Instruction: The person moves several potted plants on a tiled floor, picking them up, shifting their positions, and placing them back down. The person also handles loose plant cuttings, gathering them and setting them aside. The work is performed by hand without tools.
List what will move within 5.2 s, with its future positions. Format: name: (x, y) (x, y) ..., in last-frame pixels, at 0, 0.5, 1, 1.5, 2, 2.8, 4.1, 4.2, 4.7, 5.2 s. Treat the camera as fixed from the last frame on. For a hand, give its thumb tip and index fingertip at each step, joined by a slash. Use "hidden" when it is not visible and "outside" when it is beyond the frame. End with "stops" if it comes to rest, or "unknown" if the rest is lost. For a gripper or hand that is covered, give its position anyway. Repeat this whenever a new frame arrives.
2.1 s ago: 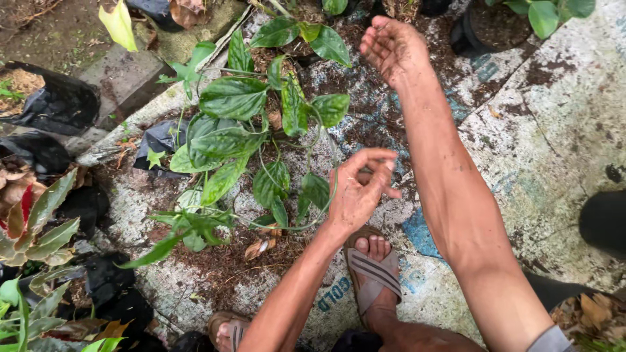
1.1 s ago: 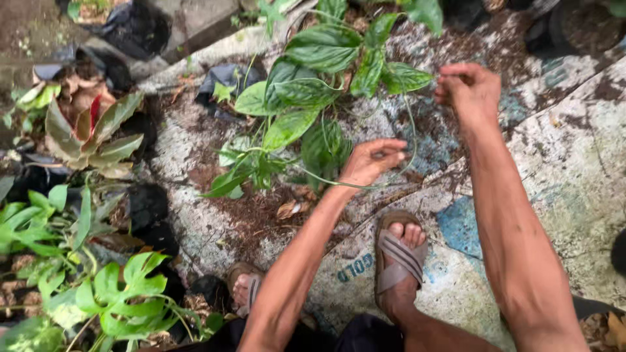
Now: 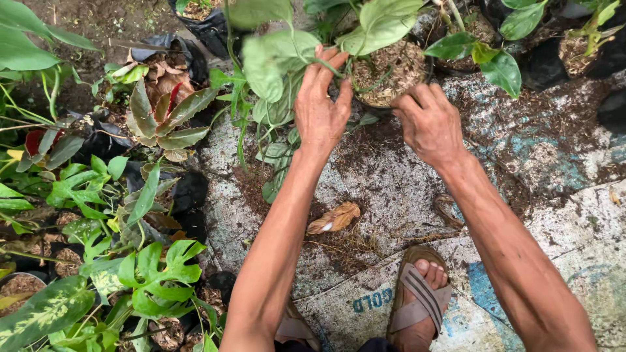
potted trailing vine with mottled leaves: (377, 68) (361, 92) (379, 96) (356, 73) (374, 67) (424, 115) (500, 129) (498, 133) (481, 116) (480, 121)
potted plant with long red-backed leaves: (469, 37) (469, 37) (469, 37) (469, 37) (469, 37) (469, 37) (509, 29) (486, 31) (448, 41) (432, 57)
left hand: (343, 82)/(343, 54) (358, 108)/(354, 73) (353, 122)/(358, 108) (357, 99)/(345, 71) (361, 116)/(362, 81) (393, 194)/(410, 169) (466, 36)/(447, 21) (453, 19)/(437, 37) (460, 6)/(442, 22) (457, 24)/(438, 39)
right hand: (396, 111)/(398, 106) (491, 103)/(488, 94) (522, 184)/(529, 171) (367, 88)/(370, 67) (396, 87)/(394, 87) (461, 113)/(457, 103) (527, 145)/(520, 142) (525, 144)/(519, 146) (494, 133)/(483, 132) (494, 133)/(479, 132)

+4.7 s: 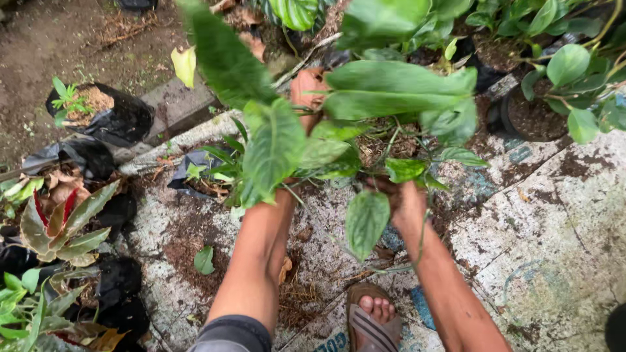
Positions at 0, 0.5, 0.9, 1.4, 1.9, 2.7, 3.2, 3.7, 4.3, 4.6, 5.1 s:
potted trailing vine with mottled leaves: (388, 147) (389, 151) (395, 151) (387, 145) (398, 140) (398, 129) (402, 120) (410, 117) (417, 126) (411, 123) (393, 133)
potted plant with long red-backed leaves: (333, 93) (329, 104) (337, 102) (355, 97) (374, 78) (377, 61) (377, 61) (377, 61) (377, 61) (372, 49) (359, 43)
small green plant in black polybag: (201, 173) (201, 173) (201, 173) (201, 173) (201, 173) (201, 173) (205, 180) (156, 201) (138, 201) stops
left hand: (330, 65)/(323, 78) (339, 76)/(330, 88) (338, 108)/(339, 123) (357, 163)/(355, 181) (347, 129)/(346, 123) (215, 128)/(216, 116) (244, 185)/(233, 173) (136, 175)/(115, 190) (272, 100)/(277, 93) (301, 62)/(293, 58) (233, 96)/(233, 89)
right hand: (399, 164)/(391, 163) (398, 163)/(387, 164) (393, 150)/(386, 146) (392, 164)/(382, 158) (377, 187)/(434, 150) (395, 96)/(424, 76) (417, 108)/(439, 83) (422, 100)/(438, 79) (427, 154)/(447, 138) (429, 150)/(448, 144) (402, 165)/(402, 161)

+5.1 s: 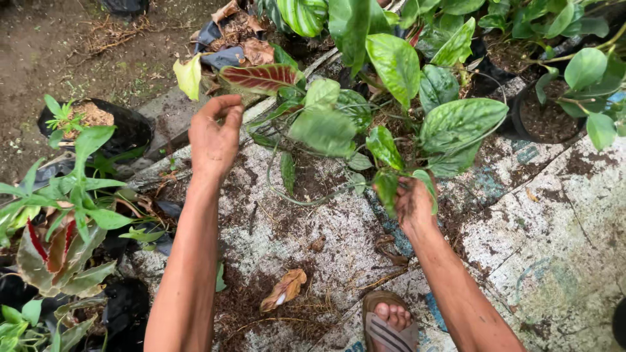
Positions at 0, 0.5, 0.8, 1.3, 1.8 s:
potted trailing vine with mottled leaves: (401, 137) (382, 110) stops
left hand: (239, 109)/(239, 100) (173, 215)/(208, 190) (72, 302)/(129, 252) outside outside
right hand: (413, 170)/(412, 166) (269, 325)/(234, 239) (103, 191)/(80, 148) unknown

